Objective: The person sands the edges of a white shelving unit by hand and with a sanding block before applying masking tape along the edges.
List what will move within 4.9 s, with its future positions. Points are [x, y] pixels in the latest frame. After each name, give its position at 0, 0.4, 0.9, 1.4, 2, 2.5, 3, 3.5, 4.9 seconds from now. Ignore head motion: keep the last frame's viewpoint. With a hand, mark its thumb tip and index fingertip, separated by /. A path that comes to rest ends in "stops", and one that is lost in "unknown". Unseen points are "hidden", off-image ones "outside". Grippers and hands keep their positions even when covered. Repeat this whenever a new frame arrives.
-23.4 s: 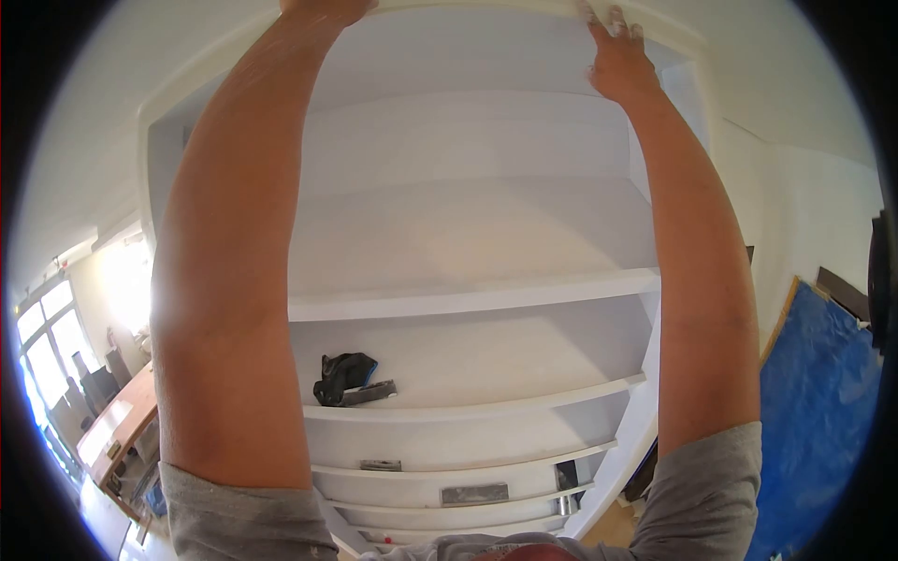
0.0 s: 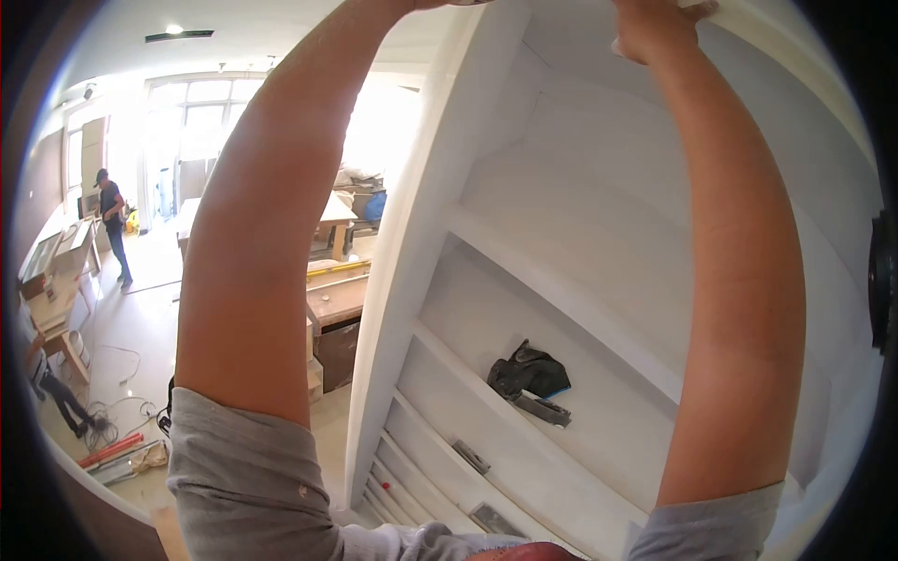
roll of masking tape: hidden hidden hidden outside [478, 18] [501, 36] [364, 347] [344, 443] hidden
strip of masking tape: hidden hidden hidden hidden [566, 3] [580, 13] [559, 23] [520, 62] hidden

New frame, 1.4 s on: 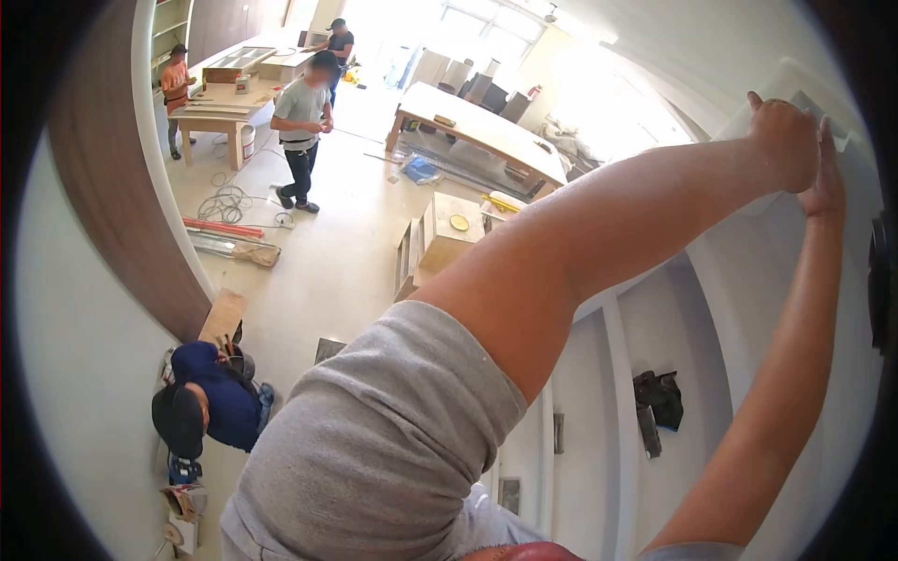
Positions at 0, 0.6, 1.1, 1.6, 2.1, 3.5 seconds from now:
roll of masking tape: [803, 112] [795, 127] [804, 151] [605, 285] [501, 348] hidden
strip of masking tape: hidden [838, 147] [842, 159] [829, 157] [792, 162] hidden
left hand: [798, 158]/[791, 139] [812, 167]/[805, 160] [802, 193]/[803, 184] [613, 305]/[609, 294] [505, 365]/[504, 359] [581, 270]/[574, 240]
right hand: [818, 121]/[794, 108] [823, 132]/[811, 130] [816, 138]/[808, 136] [806, 147]/[803, 147] [790, 157]/[782, 157] outside

